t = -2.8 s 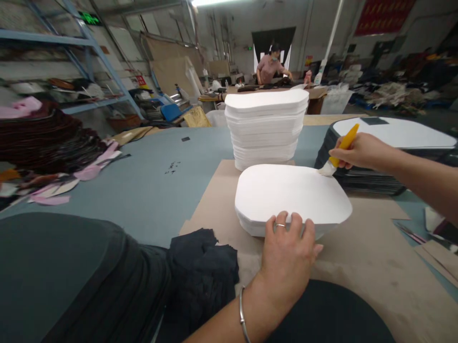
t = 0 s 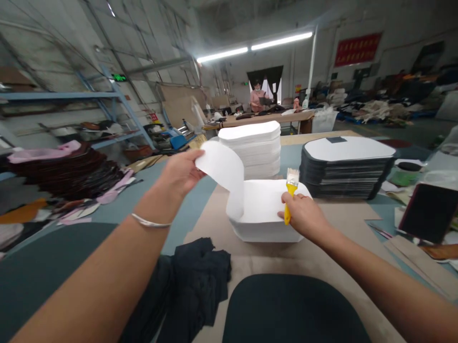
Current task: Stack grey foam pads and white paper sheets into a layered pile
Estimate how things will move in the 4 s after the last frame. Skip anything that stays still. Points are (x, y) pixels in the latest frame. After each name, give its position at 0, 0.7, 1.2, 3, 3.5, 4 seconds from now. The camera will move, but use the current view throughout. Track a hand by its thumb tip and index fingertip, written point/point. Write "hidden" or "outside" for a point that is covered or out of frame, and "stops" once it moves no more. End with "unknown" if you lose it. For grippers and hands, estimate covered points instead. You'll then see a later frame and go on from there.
yellow-handled glue brush: (290, 195) (309, 219) (392, 228) hidden (392, 336) (396, 337)
white oval paper sheet: (242, 186) (261, 158) (288, 185) outside outside outside
left hand: (208, 154)/(212, 153) (213, 115)/(214, 113) unknown
right hand: (282, 213)/(284, 205) (277, 213)/(281, 208) (357, 227)/(368, 217) unknown

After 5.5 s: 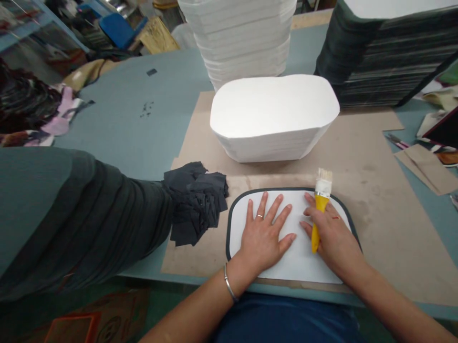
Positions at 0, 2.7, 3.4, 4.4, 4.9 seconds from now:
yellow-handled glue brush: (319, 209) hidden (314, 243) (307, 189) hidden
small black fabric patch: hidden hidden (270, 244) (286, 202) (288, 206)
left hand: (294, 235)/(292, 207) (177, 245)/(183, 247) (258, 241)/(260, 234) (275, 200)/(277, 193) (225, 215)/(230, 229)

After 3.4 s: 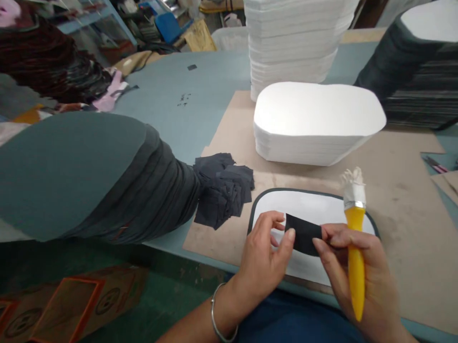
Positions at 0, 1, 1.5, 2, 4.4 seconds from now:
yellow-handled glue brush: (355, 238) (334, 195) hidden hidden (429, 243)
small black fabric patch: (303, 235) (310, 204) (312, 208) (312, 208) hidden
dark grey oval foam pad: (68, 171) (68, 171) (68, 171) (68, 171) (330, 252)
left hand: (290, 231)/(289, 226) (299, 201)/(302, 194) (256, 204)/(258, 217) (102, 246)/(78, 229) (260, 222)/(255, 227)
right hand: (317, 243)/(330, 246) (320, 203)/(321, 201) unknown

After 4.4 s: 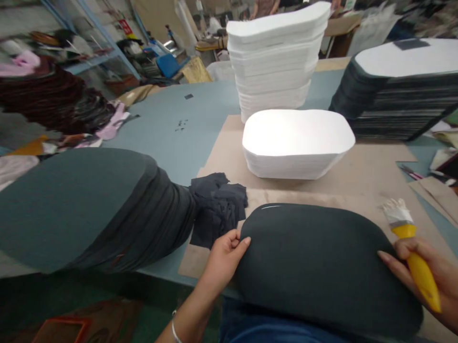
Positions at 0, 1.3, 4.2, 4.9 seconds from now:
yellow-handled glue brush: (411, 250) outside (400, 82) (261, 87)
dark grey oval foam pad: (322, 267) (302, 212) stops
left hand: (254, 240)/(249, 246) (271, 226)/(267, 221) (343, 183)/(335, 165) (317, 176)/(309, 153)
right hand: (384, 262)/(398, 260) (425, 266)/(442, 275) (367, 79)/(362, 87) (252, 92)/(254, 95)

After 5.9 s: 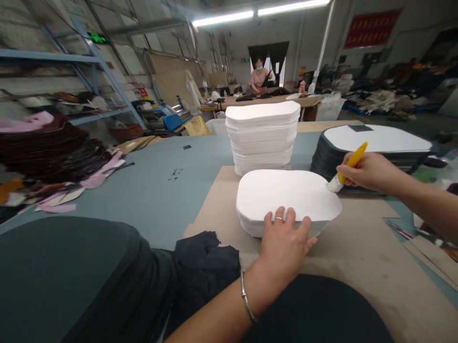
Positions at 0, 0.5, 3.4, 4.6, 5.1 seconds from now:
yellow-handled glue brush: (348, 167) (265, 201) outside outside outside
white oval paper sheet: (288, 195) (288, 195) (358, 265) outside outside
left hand: (314, 241)/(308, 222) (274, 165)/(275, 186) (255, 251)/(241, 254) (247, 333)/outside (246, 333)/outside
right hand: (338, 171)/(344, 177) (251, 211)/(254, 206) outside outside outside

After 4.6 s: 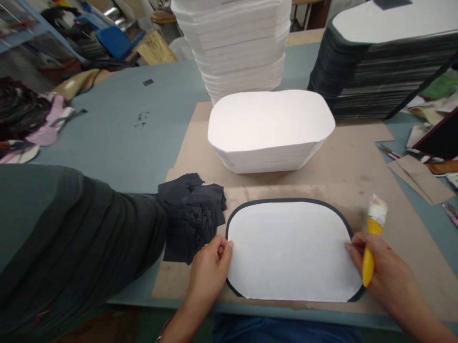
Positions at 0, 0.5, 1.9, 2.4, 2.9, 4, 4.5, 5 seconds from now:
yellow-handled glue brush: (372, 239) (375, 241) (374, 235) (368, 232) (306, 218) hidden (313, 203) (298, 256)
left hand: (231, 242)/(228, 255) (231, 242)/(229, 255) (235, 242)/(224, 254) (277, 240)/(271, 218) (290, 246)/(291, 218) (260, 249)/(260, 232) (177, 255)/(180, 252) (174, 266)/(182, 268)
right hand: (350, 250)/(354, 245) (350, 250)/(356, 246) (355, 247)/(354, 240) (352, 245)/(349, 239) (302, 232)/(295, 225) unknown

